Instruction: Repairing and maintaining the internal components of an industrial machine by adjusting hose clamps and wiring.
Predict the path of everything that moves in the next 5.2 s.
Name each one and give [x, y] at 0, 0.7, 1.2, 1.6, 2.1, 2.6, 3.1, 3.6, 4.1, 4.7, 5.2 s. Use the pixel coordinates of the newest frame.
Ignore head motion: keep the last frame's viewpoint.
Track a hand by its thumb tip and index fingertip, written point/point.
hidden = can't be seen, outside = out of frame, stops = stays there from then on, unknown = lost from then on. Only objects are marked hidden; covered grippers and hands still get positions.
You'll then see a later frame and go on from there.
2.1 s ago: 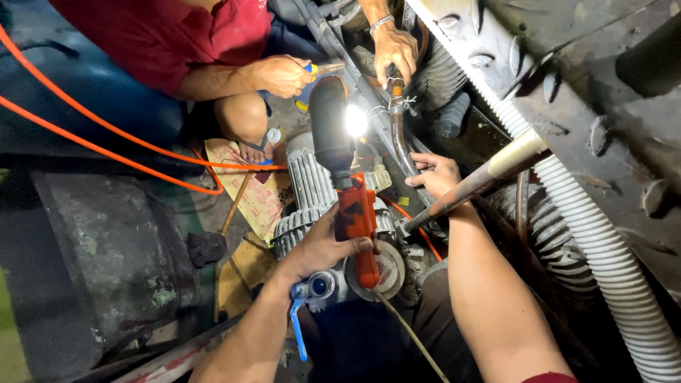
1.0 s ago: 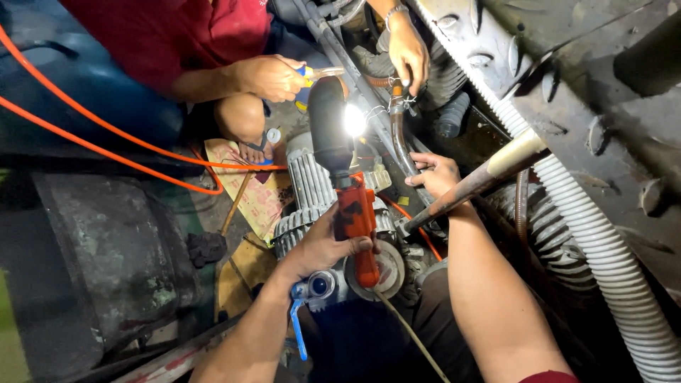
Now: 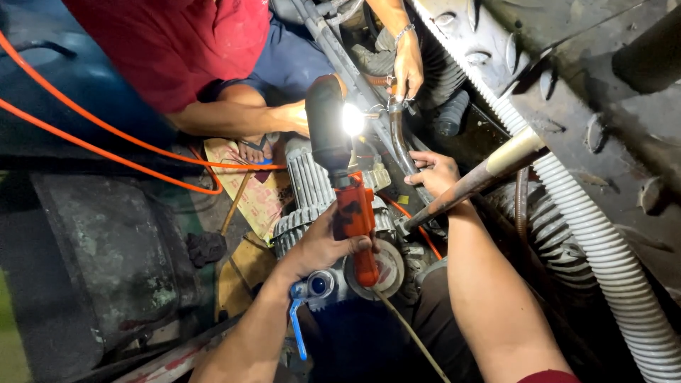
orange and black handheld work light: [345, 181] [346, 181] [372, 186] [375, 196] [345, 185] stops
left hand: [368, 249]/[365, 213] [370, 248]/[366, 212] [387, 251]/[386, 215] [390, 266]/[395, 215] [368, 253]/[366, 213] [363, 254]/[361, 217] stops
right hand: [406, 182]/[412, 156] [408, 182]/[413, 156] [432, 185]/[439, 156] [442, 194]/[441, 167] [408, 182]/[413, 156] stops

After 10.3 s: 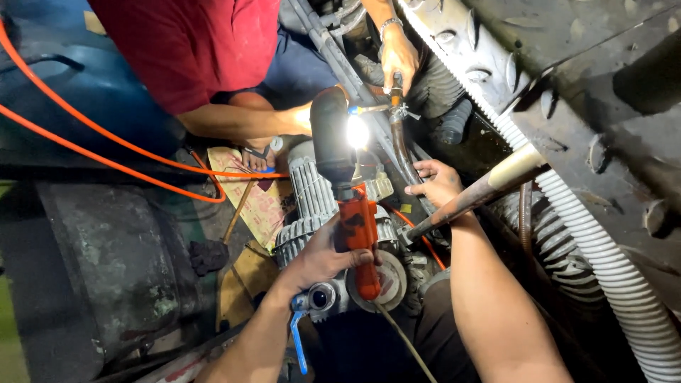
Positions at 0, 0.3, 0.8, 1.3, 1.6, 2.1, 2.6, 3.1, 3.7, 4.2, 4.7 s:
orange and black handheld work light: [347, 193] [347, 194] [346, 194] [350, 198] [347, 197] [348, 196] [348, 196] [355, 193] [360, 202] stops
left hand: [370, 263]/[365, 227] [368, 263]/[365, 227] [369, 264]/[364, 228] [373, 269]/[371, 233] [372, 269]/[370, 232] [372, 268]/[369, 232] [372, 266]/[369, 230] [375, 263]/[373, 227] [383, 283]/[383, 240] [380, 282]/[382, 242] [381, 279]/[382, 236]
right hand: [408, 192]/[415, 169] [407, 192]/[415, 170] [408, 190]/[415, 169] [424, 137]/[417, 115] [422, 138]/[413, 121] [413, 141]/[396, 120] [414, 140]/[402, 118] [468, 141]/[464, 132] [505, 215]/[496, 195] [433, 205]/[443, 171] [418, 197]/[426, 168]

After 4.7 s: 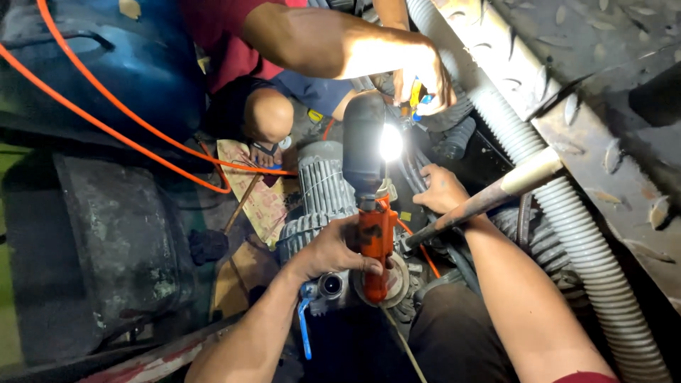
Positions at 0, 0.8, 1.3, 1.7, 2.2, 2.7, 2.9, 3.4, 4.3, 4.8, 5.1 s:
right hand: [414, 202]/[424, 175] [416, 194]/[419, 164] [418, 201]/[424, 165] [424, 197]/[432, 180] [427, 198]/[435, 183] [421, 201]/[428, 182] stops

